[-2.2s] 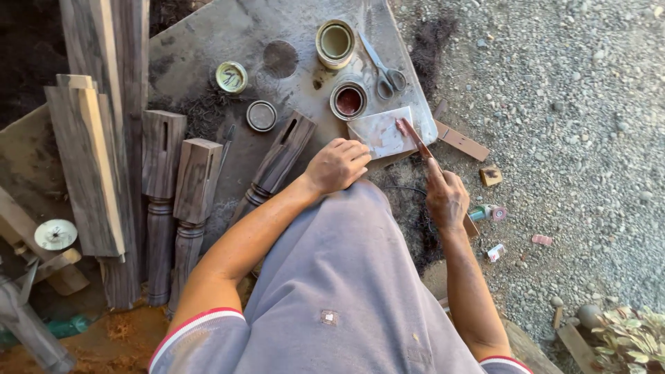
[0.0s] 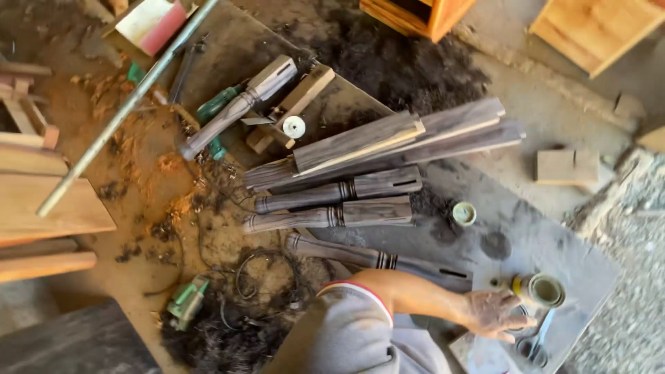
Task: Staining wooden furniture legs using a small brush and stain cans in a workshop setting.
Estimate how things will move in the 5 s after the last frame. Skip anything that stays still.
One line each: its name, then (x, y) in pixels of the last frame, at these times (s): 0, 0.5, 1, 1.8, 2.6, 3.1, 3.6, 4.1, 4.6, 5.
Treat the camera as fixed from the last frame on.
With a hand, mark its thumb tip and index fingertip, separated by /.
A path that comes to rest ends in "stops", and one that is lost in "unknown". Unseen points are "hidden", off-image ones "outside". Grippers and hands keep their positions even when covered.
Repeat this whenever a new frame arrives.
white-topped wooden mixing block: (484, 355) (484, 355) (484, 355) (492, 338) (489, 352) stops
blue-labelled can of red paste: (513, 315) (501, 207) (490, 228) (501, 217) stops
left hand: (510, 342)/(538, 325) (516, 222)/(527, 195) (509, 249)/(518, 225) (462, 323)/(458, 289) (464, 315)/(464, 294) stops
right hand: (527, 348)/(546, 345) (555, 310)/(572, 303) unknown

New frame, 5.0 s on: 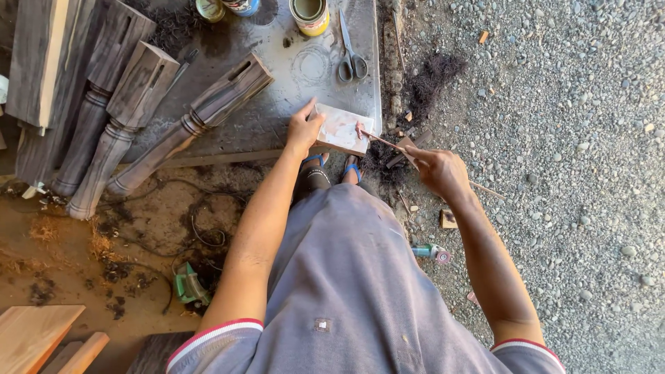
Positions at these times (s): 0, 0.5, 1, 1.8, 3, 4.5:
flat wooden stirring stick: (428, 163) (424, 174) (425, 181) (390, 178) (426, 179) (346, 100)
white-topped wooden mixing block: (343, 129) (346, 129) (345, 124) (344, 125) (334, 113) (313, 62)
blue-labelled can of red paste: (242, 5) (242, 5) (242, 5) (242, 5) (242, 5) outside
left hand: (323, 116)/(314, 99) (326, 115)/(316, 99) (327, 113)/(317, 96) (324, 114)/(315, 99) (313, 101)/(298, 83) outside
right hand: (415, 158)/(405, 153) (416, 170)/(410, 162) (423, 179)/(416, 174) (385, 185)/(386, 164) (424, 176)/(425, 160) (334, 106)/(354, 90)

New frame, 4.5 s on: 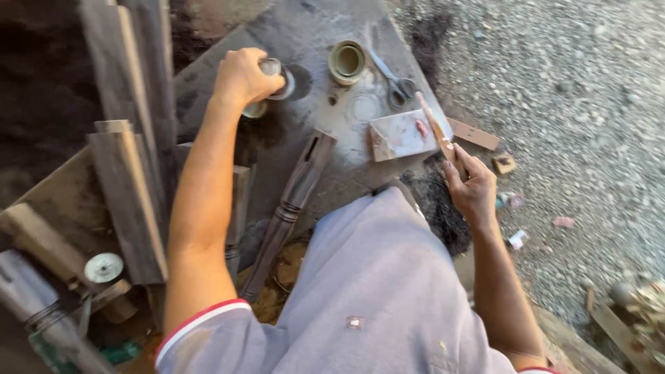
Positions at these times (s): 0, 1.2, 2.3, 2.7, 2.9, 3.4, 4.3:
flat wooden stirring stick: (451, 154) (342, 105) (454, 173) (446, 187) (446, 181) (440, 169) (440, 184)
round metal can lid: (269, 69) (273, 69) (277, 79) (267, 81) (270, 81) (258, 81) (252, 80)
left hand: (276, 76)/(263, 64) (270, 72)/(264, 71) (290, 97)/(272, 70) (285, 98)/(279, 60) (287, 99)/(285, 62) (280, 97)/(265, 55) (335, 110)/(316, 74)
right hand: (442, 164)/(453, 142) (310, 99)/(304, 92) (448, 182)/(455, 161) (444, 188)/(449, 173) (442, 180)/(445, 165) (441, 175)/(431, 161) (439, 184)/(432, 164)

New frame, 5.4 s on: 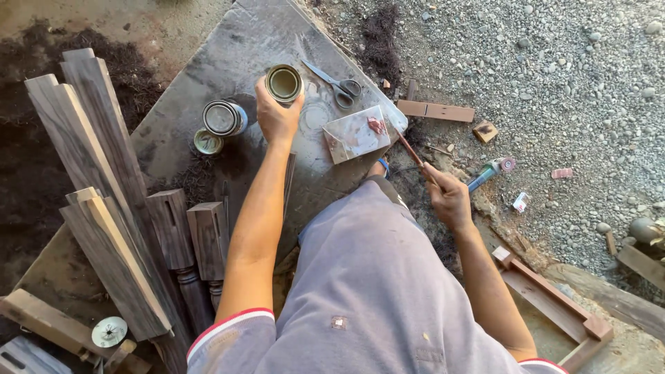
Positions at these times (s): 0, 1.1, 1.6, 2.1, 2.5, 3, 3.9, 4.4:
flat wooden stirring stick: (430, 178) (404, 177) (404, 184) (398, 183) (389, 169) (389, 166) (404, 138) hidden
white-topped wooden mixing block: (357, 134) (350, 130) (350, 130) (353, 133) (350, 132) (347, 126) (352, 120) (355, 125)
left hand: (304, 92)/(264, 71) (347, 158)/(335, 128) (348, 159)/(335, 131) (348, 160)/(335, 137) (347, 158)/(334, 135) (346, 157)/(332, 133) (347, 140)/(340, 119) (353, 146)/(348, 122)
right hand: (429, 181)/(423, 164) (402, 184)/(400, 163) (399, 174)/(395, 160) (392, 183)/(394, 162) (384, 174)/(387, 153) (387, 169)/(385, 151) (402, 141)/(402, 124) unknown

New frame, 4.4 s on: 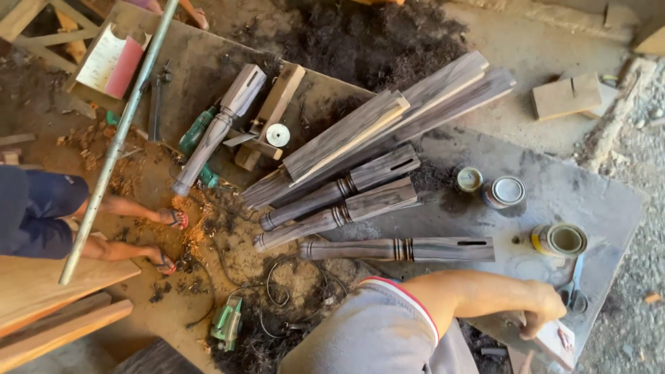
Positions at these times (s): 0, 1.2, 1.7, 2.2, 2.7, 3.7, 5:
open yellow-labelled can: (559, 240) (559, 240) (559, 240) (559, 240) (559, 240) (574, 277) (590, 327)
left hand: (520, 335)/(539, 323) (530, 350)/(535, 324) (527, 347)/(533, 322) (526, 347)/(533, 322) (528, 347)/(537, 323) (573, 293)/(606, 265) (583, 339)/(639, 345)

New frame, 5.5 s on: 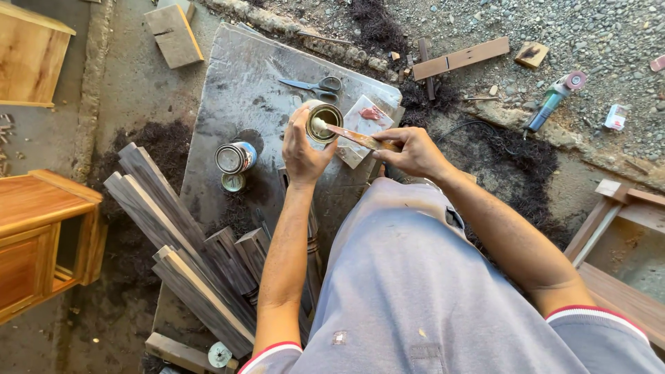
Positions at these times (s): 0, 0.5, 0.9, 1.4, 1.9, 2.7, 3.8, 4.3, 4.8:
flat wooden stirring stick: (395, 150) (397, 147) (400, 147) (405, 141) (398, 143) (427, 148) (429, 78) (437, 48) (436, 65)
white-topped wooden mixing block: (363, 129) (363, 129) (363, 129) (363, 129) (363, 129) (363, 129) (362, 114) (363, 116) (363, 110)
open yellow-labelled can: (322, 121) (323, 128) (323, 124) (328, 125) (331, 124) (282, 124) (280, 111) stops
left hand: (336, 133)/(308, 110) (336, 140)/(309, 116) (335, 138)/(302, 115) (338, 140)/(306, 118) (340, 137)/(309, 118) (297, 131)/(261, 123) (371, 143)/(340, 118) (369, 141)/(340, 118) (361, 135)/(342, 115)
right hand: (375, 157)/(372, 140) (377, 154)/(376, 135) (393, 153)/(385, 138) (390, 148)/(383, 125) (394, 145)/(382, 131) (421, 137)/(406, 132) (416, 91)/(403, 83) (416, 60)/(402, 66) (414, 85)/(402, 83)

